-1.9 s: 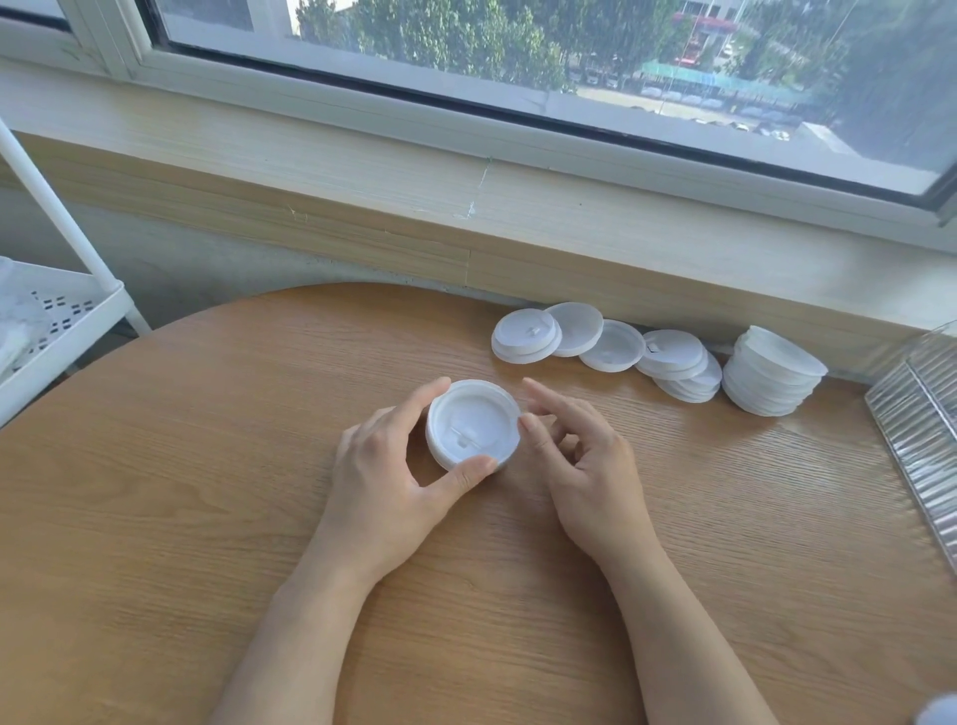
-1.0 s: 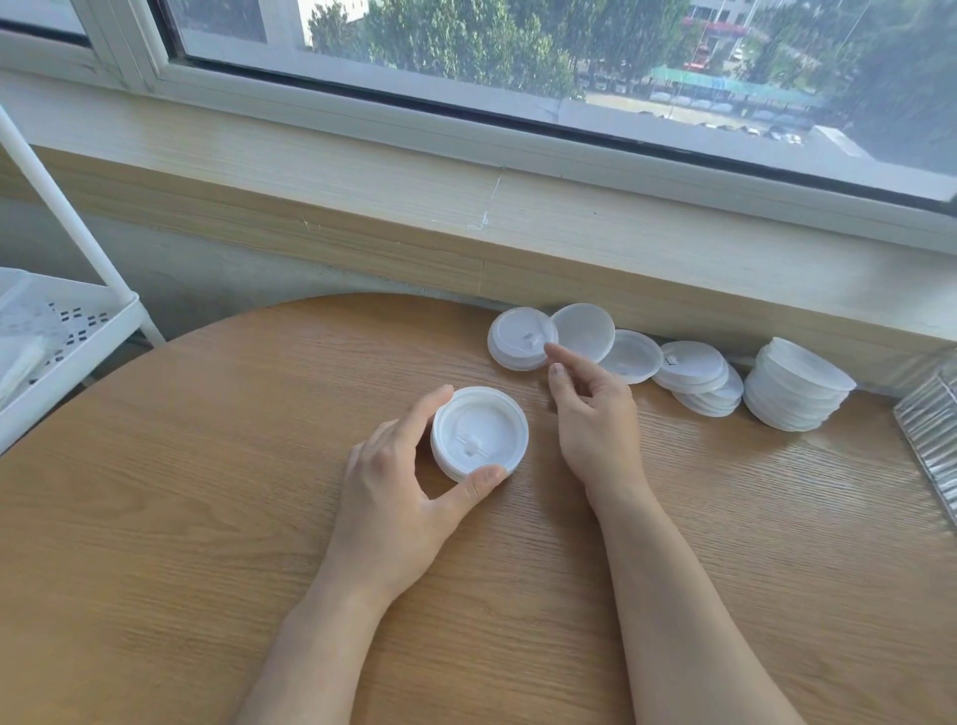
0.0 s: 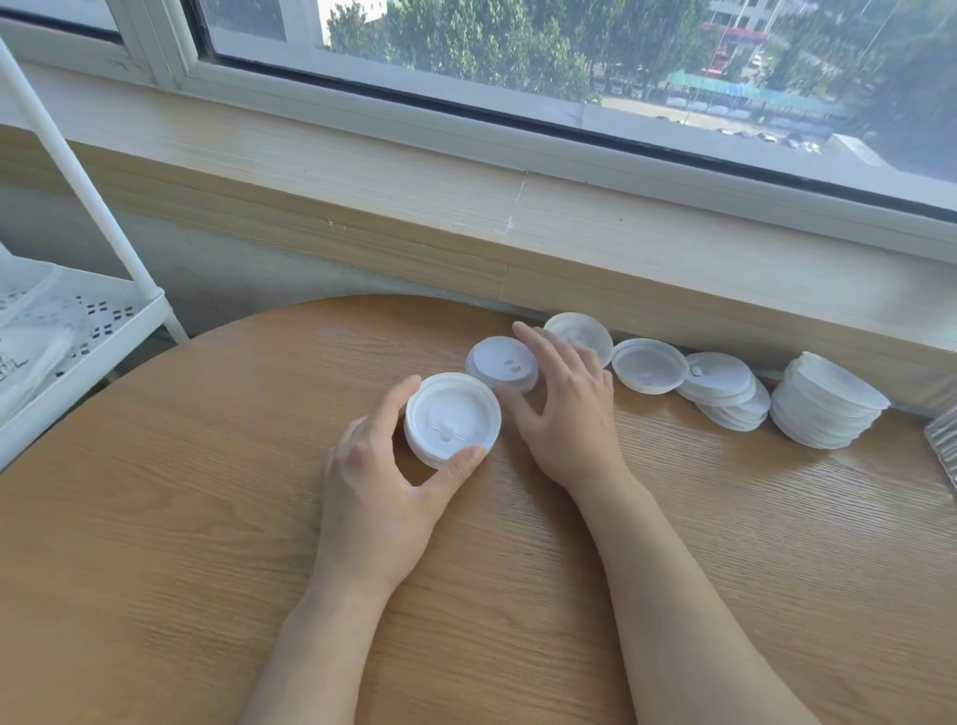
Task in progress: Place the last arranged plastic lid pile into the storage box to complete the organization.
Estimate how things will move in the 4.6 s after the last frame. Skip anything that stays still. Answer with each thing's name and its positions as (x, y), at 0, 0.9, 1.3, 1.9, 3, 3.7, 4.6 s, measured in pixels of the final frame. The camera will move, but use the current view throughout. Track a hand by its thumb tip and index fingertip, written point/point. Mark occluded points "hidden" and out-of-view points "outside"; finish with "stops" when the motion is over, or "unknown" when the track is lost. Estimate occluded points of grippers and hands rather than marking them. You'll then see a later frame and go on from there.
stack of white plastic lids: (452, 420) (466, 426) (477, 431) (519, 460) (532, 473) (529, 469) (510, 448)
nested white plastic lids: (501, 365) (541, 466) (564, 454) (588, 446) (536, 458) (533, 461) (513, 444)
left hand: (479, 451)/(421, 377) (493, 461)/(437, 384) (504, 471)/(449, 387) (560, 519)/(511, 410) (537, 498)/(519, 409) (547, 512)/(509, 409) (535, 498)/(489, 400)
right hand: (500, 381)/(518, 328) (522, 509)/(571, 389) (539, 491)/(610, 376) (555, 471)/(644, 364) (553, 477)/(594, 385) (550, 481)/(563, 417) (591, 373)/(583, 368)

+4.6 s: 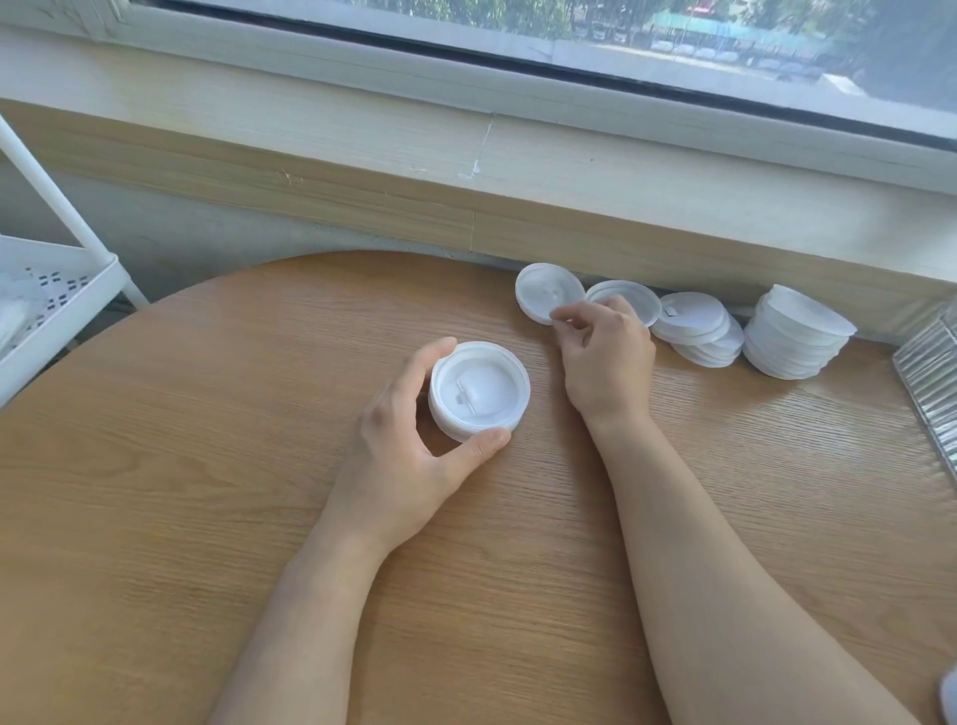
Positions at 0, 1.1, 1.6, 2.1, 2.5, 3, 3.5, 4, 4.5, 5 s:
stack of white plastic lids: (478, 392) (480, 391) (479, 392) (480, 391) (478, 393) (469, 410) (478, 394) (478, 393) (464, 383) (472, 387)
white plastic lid: (549, 292) (556, 349) (555, 349) (544, 341) (546, 328) (487, 363) (479, 382) (479, 385) (465, 375) (474, 379)
white plastic lid: hidden hidden hidden hidden (539, 353) (539, 353) (539, 353) (539, 353) (545, 357) (548, 321)
left hand: (504, 437)/(456, 345) (505, 438)/(459, 348) (506, 439)/(459, 348) (508, 438)/(456, 348) (504, 440)/(456, 346) (513, 442)/(464, 342) (490, 416)/(462, 339) (509, 443)/(456, 340) (500, 429)/(443, 335) (506, 441)/(439, 329)
right hand: (562, 318)/(555, 314) (549, 384)/(546, 393) (536, 389)/(537, 390) (543, 378)/(541, 388) (569, 356)/(567, 362) (533, 385)/(528, 391) (520, 394)/(521, 345) (514, 403)/(515, 355) (562, 395)/(559, 382) (568, 372)/(561, 366)

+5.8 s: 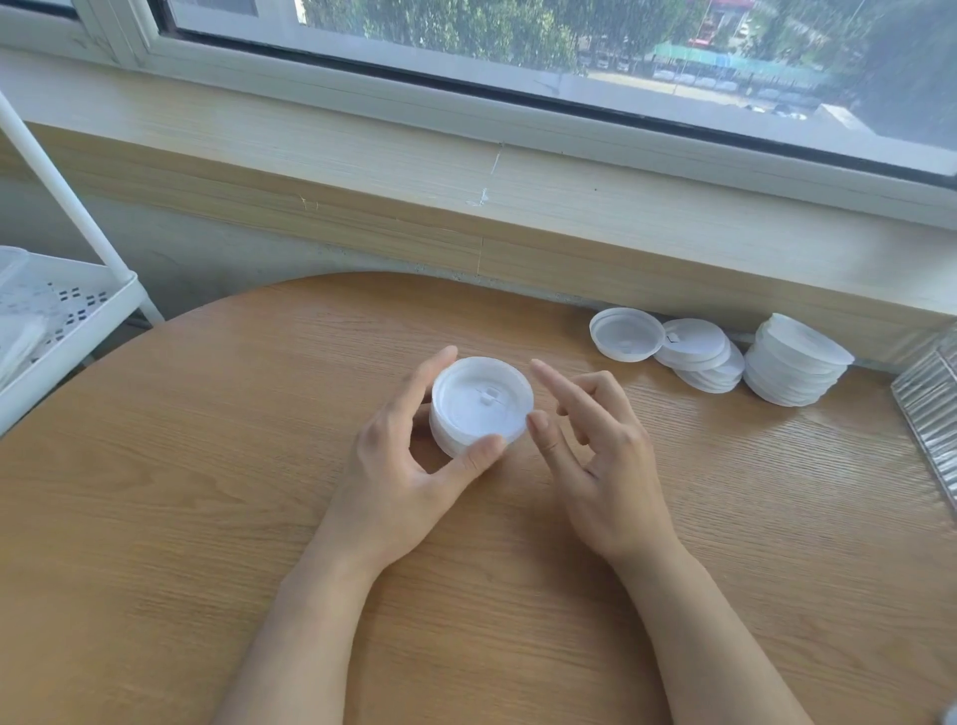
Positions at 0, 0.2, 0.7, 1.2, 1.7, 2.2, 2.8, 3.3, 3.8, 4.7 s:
stack of white plastic lids: (480, 411) (479, 410) (481, 405) (485, 407) (491, 411) (489, 424) (494, 412) stops
white plastic lid: (627, 333) (627, 333) (627, 333) (626, 337) (578, 359) (501, 399) (497, 402) (498, 403) stops
nested white plastic lids: (694, 342) (694, 342) (694, 342) (694, 342) (694, 342) (694, 342) (694, 342) (694, 342) (694, 342) (638, 365)
left hand: (507, 451)/(457, 351) (502, 449)/(458, 356) (503, 454)/(457, 354) (510, 461)/(462, 351) (519, 465)/(464, 355) (517, 464)/(470, 359) stops
right hand: (535, 412)/(536, 361) (528, 418)/(527, 369) (632, 374)/(639, 350) (640, 362)/(637, 352) (591, 404)/(585, 394) (531, 436)/(521, 429) (536, 425)/(541, 371) (571, 406)/(581, 364) (672, 367)/(738, 324) (605, 399)/(668, 323)

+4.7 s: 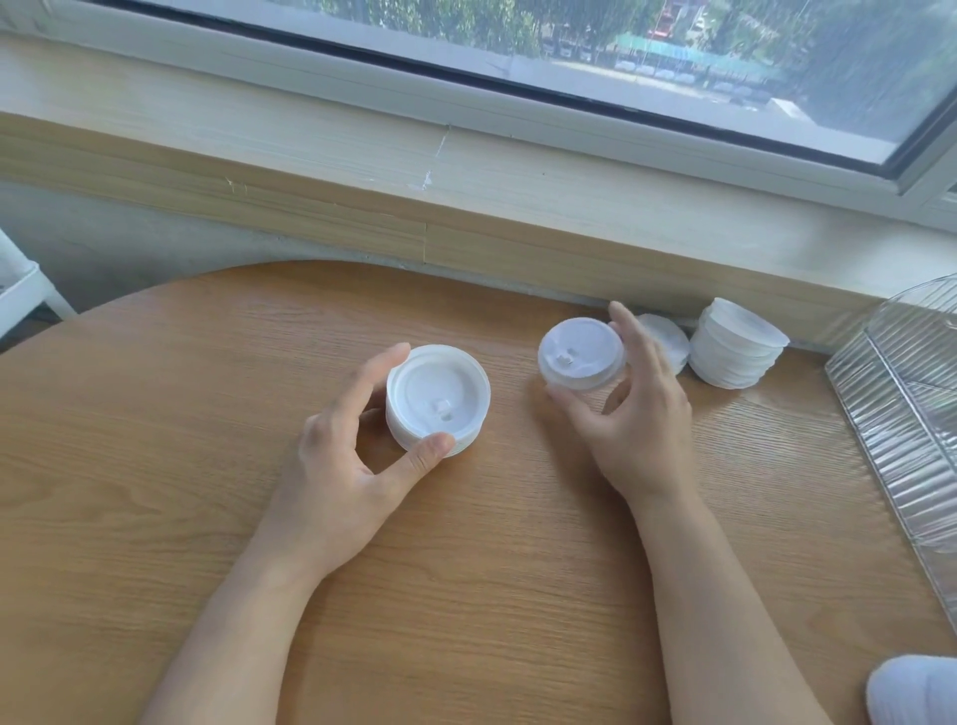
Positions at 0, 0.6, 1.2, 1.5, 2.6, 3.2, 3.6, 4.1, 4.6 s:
stack of white plastic lids: (437, 401) (435, 402) (443, 416) (463, 418) (464, 416) (454, 405) stops
nested white plastic lids: (582, 353) (537, 391) (498, 388) (475, 403) (464, 407) (455, 399) stops
white plastic lid: (661, 339) (661, 339) (661, 339) (661, 339) (661, 339) (649, 337) (568, 373) (557, 379) (555, 373)
nested white plastic lids: (662, 354) (662, 354) (662, 354) (662, 354) (662, 354) (642, 351) (563, 389) (555, 395) (547, 389)
left hand: (454, 448)/(413, 350) (455, 446)/(411, 349) (483, 471)/(442, 360) (483, 473)/(439, 350) (471, 455)/(434, 358) (471, 458)/(429, 354) stops
right hand: (552, 388)/(612, 310) (505, 437)/(589, 328) (461, 439)/(546, 316) (455, 438)/(511, 328) (476, 432)/(493, 361) (617, 385)/(652, 344) (528, 421)/(594, 334) (534, 408)/(589, 334) (534, 398)/(590, 330)

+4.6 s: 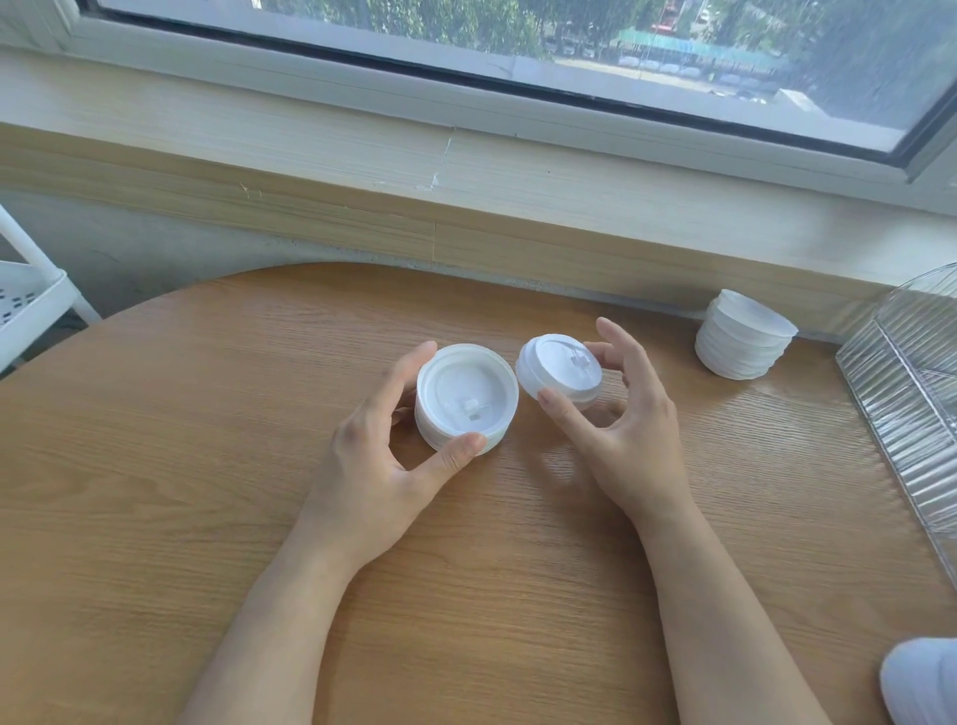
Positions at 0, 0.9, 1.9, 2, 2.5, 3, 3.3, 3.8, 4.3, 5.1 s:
white plastic lid: (564, 365) (559, 365) (539, 368) (537, 368) (479, 352) (462, 385) stops
nested white plastic lids: (556, 380) (548, 407) (582, 381) (582, 381) (582, 381) (582, 381) (582, 381) (571, 386) (546, 383) (524, 341)
left hand: (485, 444)/(441, 346) (482, 443)/(440, 345) (477, 443)/(432, 342) (480, 443)/(432, 342) (484, 445)/(443, 348) (473, 429)/(436, 340) (478, 430)/(438, 345) stops
right hand: (544, 390)/(597, 323) (556, 386)/(604, 333) (543, 399)/(573, 339) (538, 401)/(556, 368) (504, 401)/(494, 394) (500, 401)/(503, 346) (494, 405)/(498, 353) (549, 411)/(599, 352) (534, 411)/(599, 328) (555, 384)/(546, 371)

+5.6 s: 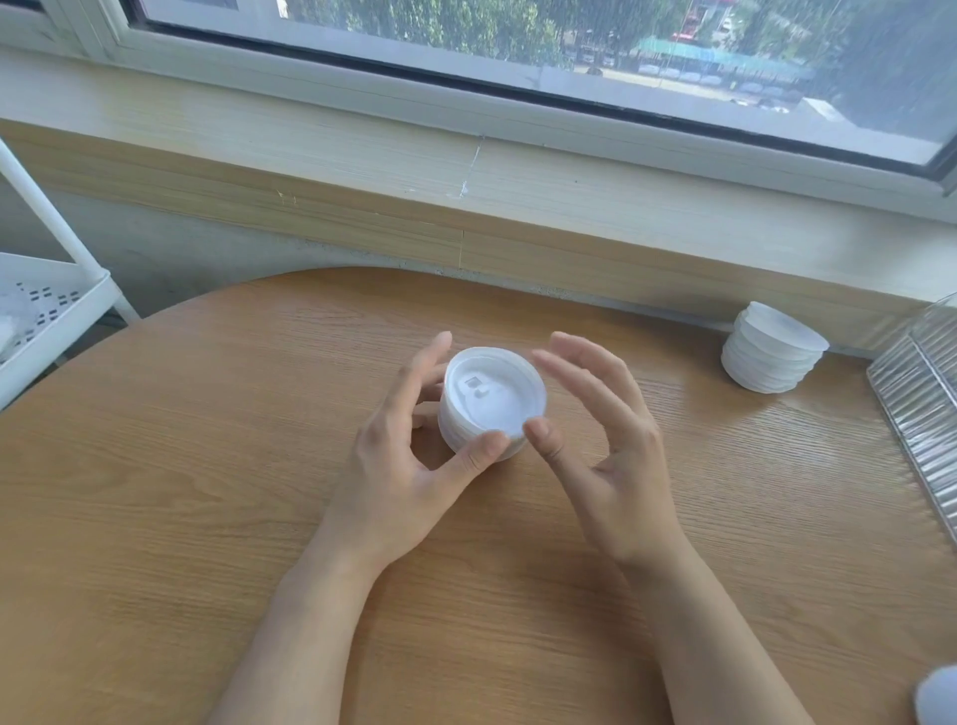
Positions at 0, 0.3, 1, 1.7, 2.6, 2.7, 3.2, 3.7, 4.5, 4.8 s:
stack of white plastic lids: (490, 408) (492, 404) (494, 403) (513, 404) (503, 402) (501, 404) (508, 406) (507, 410) (501, 427) (511, 421)
nested white plastic lids: (495, 393) (496, 389) (498, 393) (534, 396) (515, 394) (512, 396) (518, 396) (518, 401) hidden hidden
leaning stack of white plastic lids: (772, 350) (772, 350) (772, 350) (786, 354) (635, 419) (613, 427) (621, 421) stops
white plastic lid: (787, 326) (787, 326) (787, 326) (796, 330) (631, 394) (608, 404) (611, 399) (620, 397) (529, 391) (523, 402)
left hand: (506, 440)/(453, 338) (498, 431)/(462, 345) (498, 435)/(467, 345) (510, 439)/(478, 346) (503, 438)/(471, 344) (503, 437)/(470, 347) (518, 450)/(479, 344) (519, 453)/(477, 352) (525, 467)/(487, 360) (514, 450)/(476, 349)
right hand: (531, 416)/(535, 362) (534, 411)/(532, 359) (524, 417)/(532, 359) (738, 348)/(854, 335) (588, 454)/(646, 386) (573, 466)/(623, 393) (580, 454)/(621, 379) (620, 433)/(615, 429) (562, 436)/(547, 425) (572, 424)/(572, 379)

